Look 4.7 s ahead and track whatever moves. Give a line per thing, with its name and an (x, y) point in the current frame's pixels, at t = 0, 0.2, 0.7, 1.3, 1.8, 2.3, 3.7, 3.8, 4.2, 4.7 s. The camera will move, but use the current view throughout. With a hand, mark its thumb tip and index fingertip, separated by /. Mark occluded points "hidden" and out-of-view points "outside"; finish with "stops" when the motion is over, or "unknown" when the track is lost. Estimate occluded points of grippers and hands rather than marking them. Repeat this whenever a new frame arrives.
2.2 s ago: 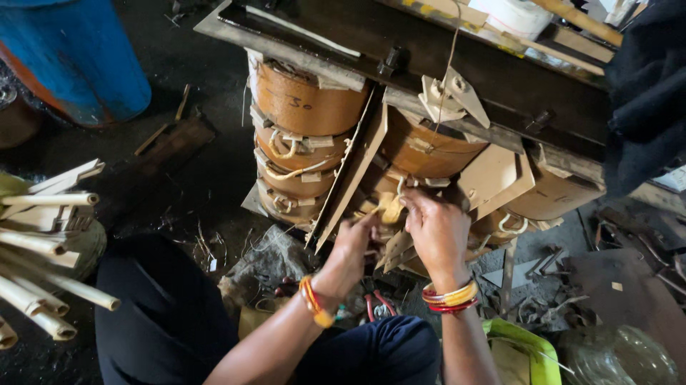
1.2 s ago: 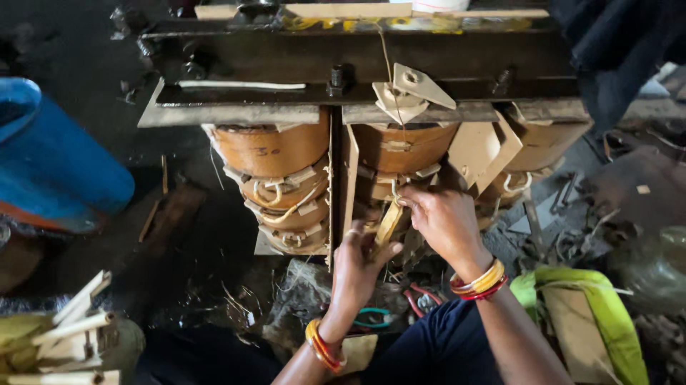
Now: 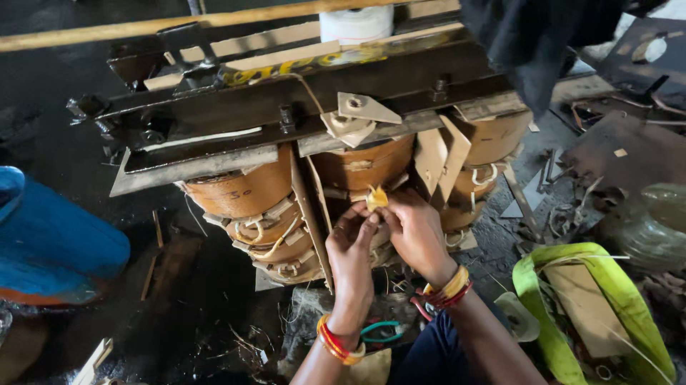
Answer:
yellow crepe paper strip: (376, 199) (367, 186) (388, 200) (379, 194) (370, 212) (374, 217) (358, 191) (369, 185) (380, 197) (374, 194)
left hand: (372, 219)/(368, 206) (368, 211)/(370, 206) (366, 207)/(363, 203) (367, 223)/(364, 215) (375, 223)/(361, 213) (362, 227)/(368, 247) (364, 212)/(367, 207) (369, 205)/(369, 203) (367, 205)/(370, 202) (368, 223)/(365, 204)
right hand: (385, 214)/(380, 203) (378, 207)/(386, 197) (380, 222)/(376, 195) (369, 211)/(369, 215) (375, 210)/(375, 207) (378, 209)/(377, 211) (377, 215)/(383, 215) (386, 215)/(393, 212) (395, 237)/(384, 201) (365, 217)/(374, 216)

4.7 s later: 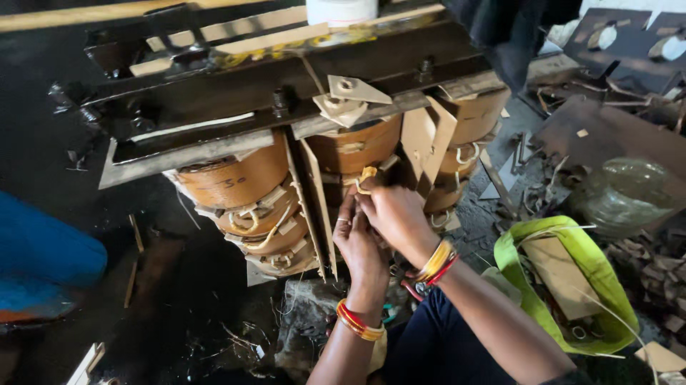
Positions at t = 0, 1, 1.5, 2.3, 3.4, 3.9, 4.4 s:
yellow crepe paper strip: (367, 176) (357, 197) (359, 190) (383, 175) (378, 178) (371, 187) (364, 195)
left hand: (363, 205)/(358, 187) (358, 201)/(363, 200) (354, 194)/(351, 191) (369, 212)/(373, 182) (376, 210)/(385, 179) (371, 202)/(377, 170) (352, 202)/(359, 195)
right hand: (360, 199)/(367, 198) (372, 197)/(369, 187) (378, 199)/(372, 184) (397, 196)/(390, 186) (383, 197)/(375, 197) (378, 199)/(371, 200) (370, 205)/(373, 215)

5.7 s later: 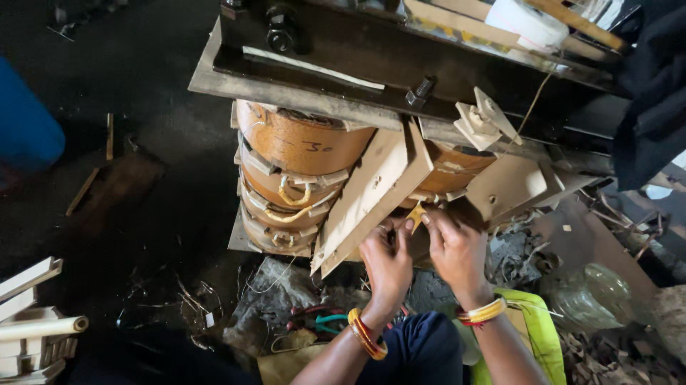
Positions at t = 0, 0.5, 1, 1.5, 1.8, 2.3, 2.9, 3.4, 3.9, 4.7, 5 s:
yellow crepe paper strip: (416, 216) (416, 212) hidden hidden hidden (404, 217) (429, 217) (417, 213) (417, 212) (420, 202) (421, 197)
left hand: (410, 221)/(406, 227) (410, 221)/(401, 226) (406, 238)/(405, 232) (398, 238)/(406, 240) (404, 250)/(411, 220) (414, 220)/(413, 213) (435, 213)/(435, 212) (405, 216)/(404, 214) (386, 220)/(400, 215) (410, 211)/(419, 203) (417, 208)/(425, 198)
right hand: (427, 216)/(426, 212) (422, 214)/(426, 211) (436, 229)/(411, 212) (429, 231)/(412, 219) (434, 233)/(419, 219) (490, 316)/(498, 296) (456, 365)/(457, 347) (465, 368)/(470, 343) (441, 252)/(460, 240) (423, 217)/(419, 202) (434, 204)/(432, 196)

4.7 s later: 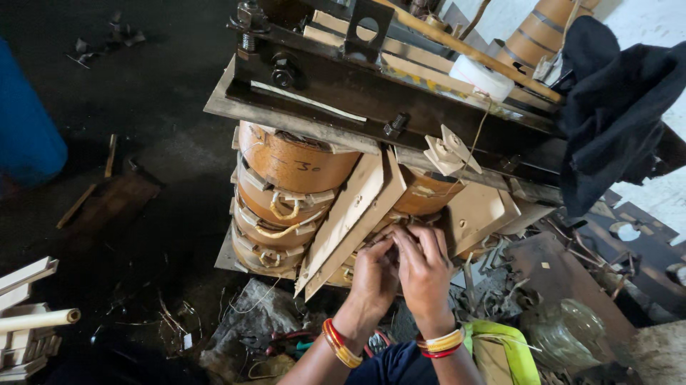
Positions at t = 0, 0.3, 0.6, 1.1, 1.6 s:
right hand: (400, 240)/(397, 227) (410, 230)/(408, 222) (410, 226)/(413, 218) (421, 260)/(420, 243) (422, 265)/(418, 239)

